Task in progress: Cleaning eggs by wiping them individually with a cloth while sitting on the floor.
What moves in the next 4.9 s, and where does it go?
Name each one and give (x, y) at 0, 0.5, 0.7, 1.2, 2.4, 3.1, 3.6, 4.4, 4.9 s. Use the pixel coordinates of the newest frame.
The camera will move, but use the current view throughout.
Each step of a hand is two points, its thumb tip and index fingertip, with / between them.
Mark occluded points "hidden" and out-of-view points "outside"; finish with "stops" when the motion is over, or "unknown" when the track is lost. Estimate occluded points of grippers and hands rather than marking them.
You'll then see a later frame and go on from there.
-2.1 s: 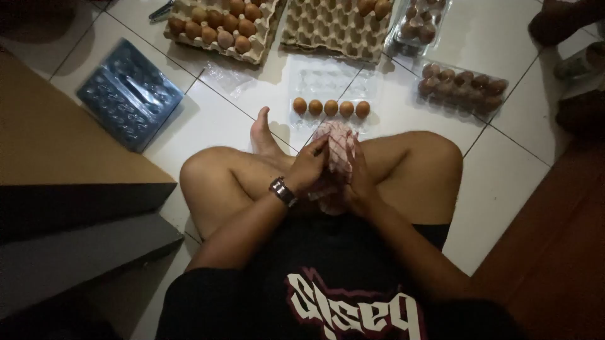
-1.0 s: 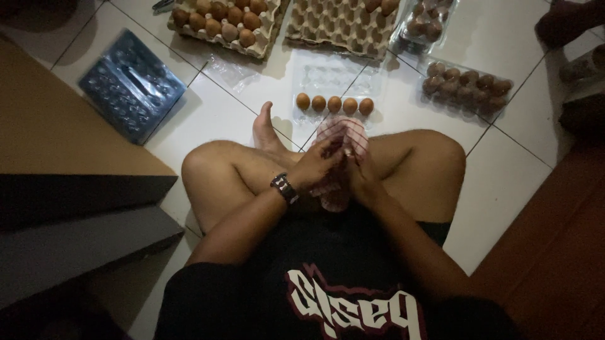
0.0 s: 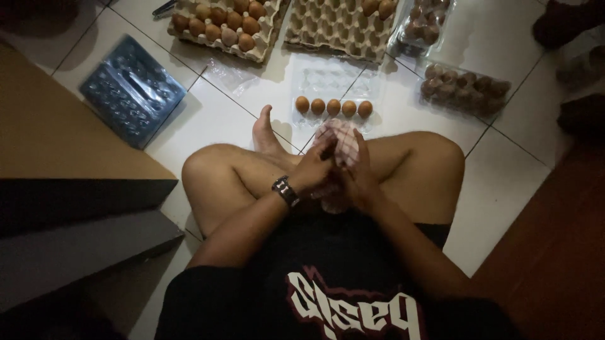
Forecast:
red-and-white checked cloth: (342, 145) (340, 146) (342, 140) (341, 146) (340, 143) (323, 136) (307, 137) (310, 136) (315, 142)
left hand: (345, 155)/(346, 144) (328, 158)/(337, 142) (341, 158)/(345, 148) (341, 158)/(343, 148) (335, 157)/(340, 145) (328, 153)/(329, 144) (309, 146)/(309, 130) (310, 148)/(312, 134) (308, 145)/(311, 129)
right hand: (338, 168)/(355, 130) (329, 175)/(331, 143) (345, 163)/(347, 143) (336, 158)/(343, 127) (333, 161)/(341, 138) (327, 147)/(334, 116) (305, 147)/(307, 118) (295, 171)/(297, 151) (296, 164)/(307, 140)

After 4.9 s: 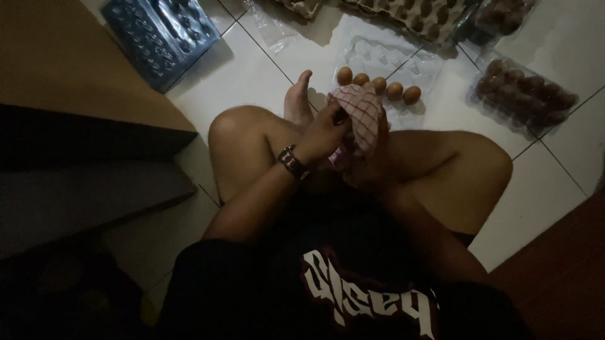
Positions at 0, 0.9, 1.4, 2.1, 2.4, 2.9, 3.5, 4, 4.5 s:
red-and-white checked cloth: (360, 114) (375, 114) (420, 104) (430, 102) (424, 100) (409, 99) (395, 99) (393, 98) (390, 99)
left hand: (359, 117)/(364, 99) (363, 135)/(355, 129) (388, 112)/(390, 98) (399, 128)/(395, 101) (406, 110)/(407, 102) (403, 122)/(406, 108) (388, 118)/(395, 103) (380, 111)/(379, 93) (394, 111)/(396, 98)
right hand: (334, 135)/(352, 111) (359, 149)/(378, 97) (409, 140)/(439, 91) (422, 138)/(447, 90) (420, 129)/(445, 92) (412, 130)/(424, 107) (397, 127)/(404, 107) (399, 139)/(407, 106) (390, 136)/(399, 112)

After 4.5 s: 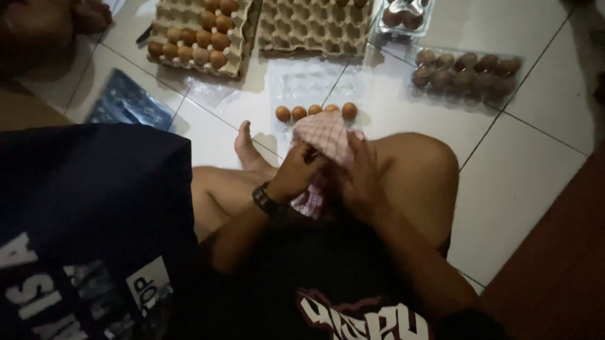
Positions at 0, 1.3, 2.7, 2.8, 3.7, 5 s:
red-and-white checked cloth: (324, 140) (337, 133) (321, 147) (320, 153) (301, 157) (310, 148)
left hand: (327, 151)/(329, 137) (333, 140)/(338, 127) (325, 154)/(330, 138) (324, 156)/(330, 140) (318, 157)/(322, 143) (315, 158)/(319, 140)
right hand: (336, 171)/(335, 148) (349, 151)/(348, 117) (329, 167)/(338, 128) (326, 173)/(336, 139) (310, 181)/(326, 137) (324, 166)/(334, 137)

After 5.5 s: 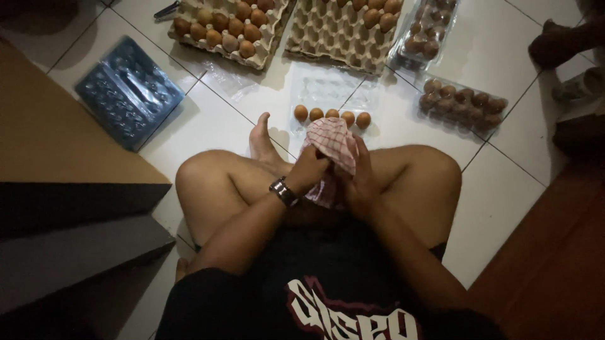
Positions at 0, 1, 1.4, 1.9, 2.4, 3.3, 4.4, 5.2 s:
red-and-white checked cloth: (334, 146) (361, 162) (336, 155) (338, 149) (338, 148) (340, 149) (338, 152) (348, 162)
left hand: (338, 157)/(344, 147) (333, 142)/(335, 123) (335, 150)/(337, 129) (333, 144)/(337, 129) (336, 157)/(338, 137) (340, 167)/(338, 134) (338, 166)/(343, 143) (335, 146)/(339, 128)
right hand: (334, 167)/(357, 131) (380, 168)/(391, 162) (332, 164)/(341, 131) (331, 168)/(340, 142) (351, 184)/(361, 140) (340, 154)/(355, 137) (346, 200)/(365, 146) (350, 179)/(358, 162)

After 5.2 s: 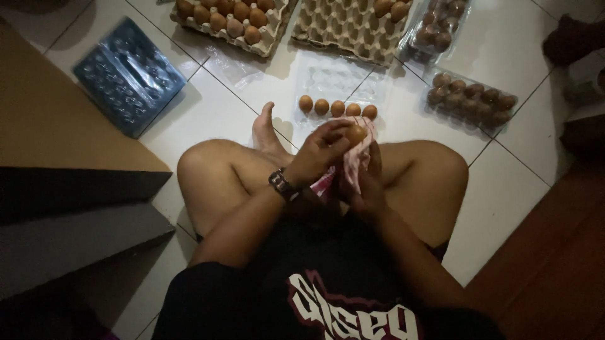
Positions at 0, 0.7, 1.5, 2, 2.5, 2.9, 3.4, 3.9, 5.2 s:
red-and-white checked cloth: (356, 155) (362, 146) (360, 151) (360, 140) (359, 137) (361, 136) (361, 135) (363, 140) (361, 133)
brown egg: (355, 135) (356, 147) (351, 138) (359, 153) stops
left hand: (345, 137)/(349, 119) (361, 147)/(361, 128) (355, 142)/(357, 125) (363, 152)/(365, 135) (358, 148)/(363, 131) (354, 144)/(363, 129) (359, 150)/(362, 131) (358, 150)/(356, 128) (357, 151)/(360, 134)
right hand: (358, 172)/(366, 155) (360, 159)/(376, 133) (337, 172)/(375, 137) (369, 169)/(374, 164) (367, 156)/(364, 146) (360, 165)/(363, 145) (364, 166)/(367, 144) (367, 159)/(375, 141) (372, 156)/(358, 141)

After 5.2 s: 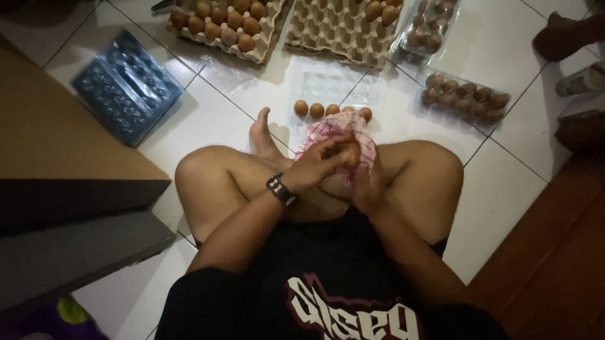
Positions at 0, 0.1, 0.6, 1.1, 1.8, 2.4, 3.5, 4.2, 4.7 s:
brown egg: (351, 151) (350, 149) (344, 141) (339, 135) (343, 144) hidden (339, 133) (346, 143) (351, 143)
left hand: (351, 152)/(354, 136) (351, 152)/(354, 134) (345, 143)/(346, 125) (343, 133)/(344, 120) (350, 145)/(350, 131) (353, 150)/(352, 131) (339, 135)/(339, 120) (345, 138)/(346, 126) (353, 145)/(353, 129)
right hand: (365, 157)/(352, 143) (354, 170)/(363, 128) (344, 165)/(365, 129) (327, 176)/(361, 136) (337, 169)/(368, 142) (329, 182)/(362, 131) (324, 186)/(358, 139) (347, 166)/(365, 138) (342, 166)/(359, 142)

